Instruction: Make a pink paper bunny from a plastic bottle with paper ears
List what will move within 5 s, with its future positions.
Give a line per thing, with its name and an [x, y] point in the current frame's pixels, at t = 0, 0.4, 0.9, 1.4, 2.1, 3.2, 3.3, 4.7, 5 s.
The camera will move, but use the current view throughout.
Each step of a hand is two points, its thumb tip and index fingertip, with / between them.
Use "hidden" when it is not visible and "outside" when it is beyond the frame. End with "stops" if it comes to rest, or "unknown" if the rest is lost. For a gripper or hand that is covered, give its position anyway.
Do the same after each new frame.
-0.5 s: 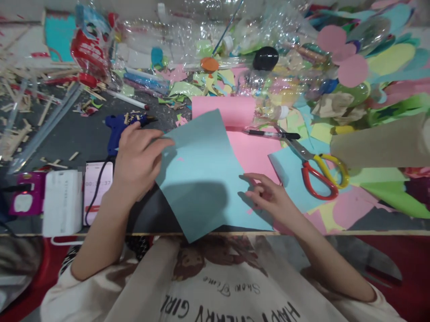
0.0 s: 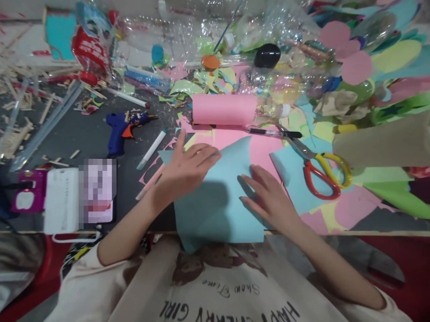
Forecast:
large light blue paper sheet: [218, 197] [226, 206] [225, 209] [232, 191] [234, 194] [242, 197] [241, 197] [265, 198] [267, 197]
pink paper ear cutout: [202, 138] [202, 138] [201, 153] [165, 139] [179, 163] [186, 157] [185, 158] [191, 208] [191, 212]
left hand: [206, 164]/[220, 157] [230, 193]/[238, 193] [202, 152]/[200, 138] [155, 123]/[159, 122] [208, 178]/[210, 165] [209, 190]/[214, 169] [208, 192]/[213, 171] [194, 233]/[200, 210] [190, 231]/[200, 224]
right hand: [247, 195]/[243, 174] [255, 189]/[241, 180] [249, 191]/[233, 185] [229, 192]/[224, 167] [232, 196]/[229, 170] [231, 198]/[220, 180] [242, 188]/[234, 176] [250, 164]/[242, 161] [222, 199]/[213, 176]

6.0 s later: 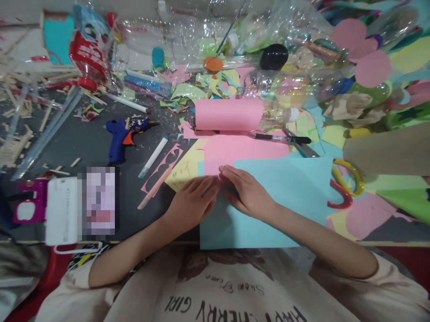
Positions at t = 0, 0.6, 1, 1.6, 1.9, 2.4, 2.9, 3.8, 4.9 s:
pink paper ear cutout: [216, 172] [216, 167] [216, 165] [215, 162] stops
black pen: [282, 139] [275, 138] [324, 129] [258, 168] [250, 172] [274, 166] [274, 167] [274, 171] [232, 170]
left hand: [210, 193]/[219, 185] [220, 190]/[225, 176] [221, 190]/[227, 175] [227, 190]/[229, 174] stops
right hand: [225, 192]/[215, 173] [277, 140]/[270, 137] [312, 146]/[351, 109] [236, 165]/[232, 162] [230, 169]/[221, 162] [240, 155]/[239, 153] [237, 161]/[240, 160] [240, 164]/[243, 168] [238, 159]/[233, 150]

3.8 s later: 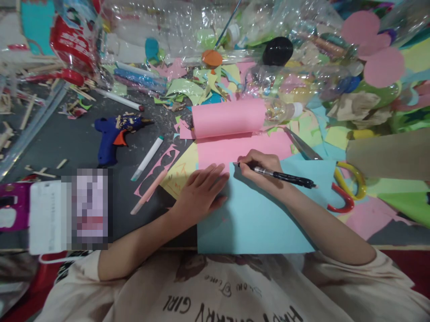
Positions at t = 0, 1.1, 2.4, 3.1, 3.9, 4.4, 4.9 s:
large light blue paper sheet: [263, 207] [263, 207] [276, 217] [282, 226] [278, 169] [264, 145] [259, 149]
pink paper ear cutout: [213, 163] [213, 163] [198, 146] [203, 148] stops
black pen: [275, 174] [232, 173] [225, 129] stops
left hand: [225, 194]/[227, 175] [225, 193]/[227, 174] [205, 170]/[212, 154] [210, 177]/[217, 160] [223, 190]/[228, 191] [219, 177]/[225, 182] [216, 176]/[221, 180]
right hand: [239, 166]/[242, 170] [238, 160]/[233, 151] [257, 180]/[243, 180] [265, 184]/[249, 183] [225, 162]/[213, 173] [214, 191]/[212, 151] [232, 195]/[236, 147]

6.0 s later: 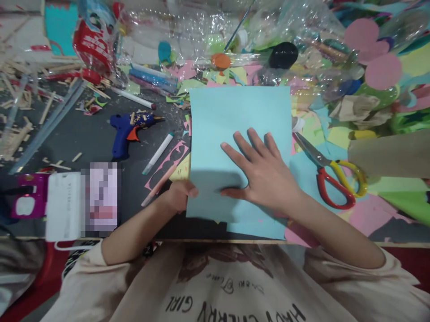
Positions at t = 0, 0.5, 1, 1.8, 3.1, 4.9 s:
large light blue paper sheet: [240, 157] [260, 186] [235, 213] [242, 202] [248, 197] [243, 196]
right hand: [218, 194]/[218, 146] [278, 213]/[256, 192] [253, 199]/[230, 187] [246, 182]/[237, 173] [258, 173]/[250, 166] [255, 173]/[258, 163]

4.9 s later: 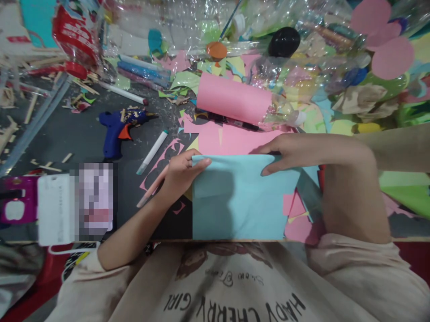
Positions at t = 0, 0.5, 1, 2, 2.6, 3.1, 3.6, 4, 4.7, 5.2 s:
large light blue paper sheet: [242, 195] [238, 202] [238, 202] [239, 210] stops
left hand: [209, 161]/[199, 168] [218, 163]/[200, 176] [217, 161]/[206, 173] [215, 168]/[210, 179] [218, 171]/[206, 180] [216, 172]/[205, 181] [215, 175]/[213, 178] [215, 174]/[212, 179] [208, 160]/[199, 177] [215, 167]/[209, 181]
right hand: [254, 171]/[257, 160] [218, 169]/[236, 172] [215, 170]/[240, 170] [214, 161]/[220, 166] [215, 158]/[221, 168] [216, 159]/[222, 169] [217, 160]/[223, 166] [216, 162]/[224, 169] [221, 170]/[231, 175] [223, 169]/[232, 174]

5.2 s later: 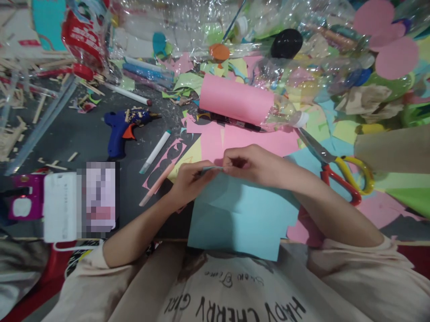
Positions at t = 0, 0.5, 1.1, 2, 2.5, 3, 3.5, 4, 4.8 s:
large light blue paper sheet: [240, 208] [243, 196] [241, 200] [243, 181] [259, 174] [245, 110] [253, 120] [257, 127] [231, 121]
left hand: [217, 167]/[211, 181] [214, 159]/[205, 170] [215, 163]/[210, 171] [201, 148]/[204, 156] [209, 160]/[204, 162] [187, 138]/[190, 137] [217, 161]/[205, 130] [211, 160]/[233, 163] [204, 149]/[210, 145]
right hand: [225, 169]/[234, 174] [239, 162]/[250, 164] [239, 162]/[253, 168] unknown

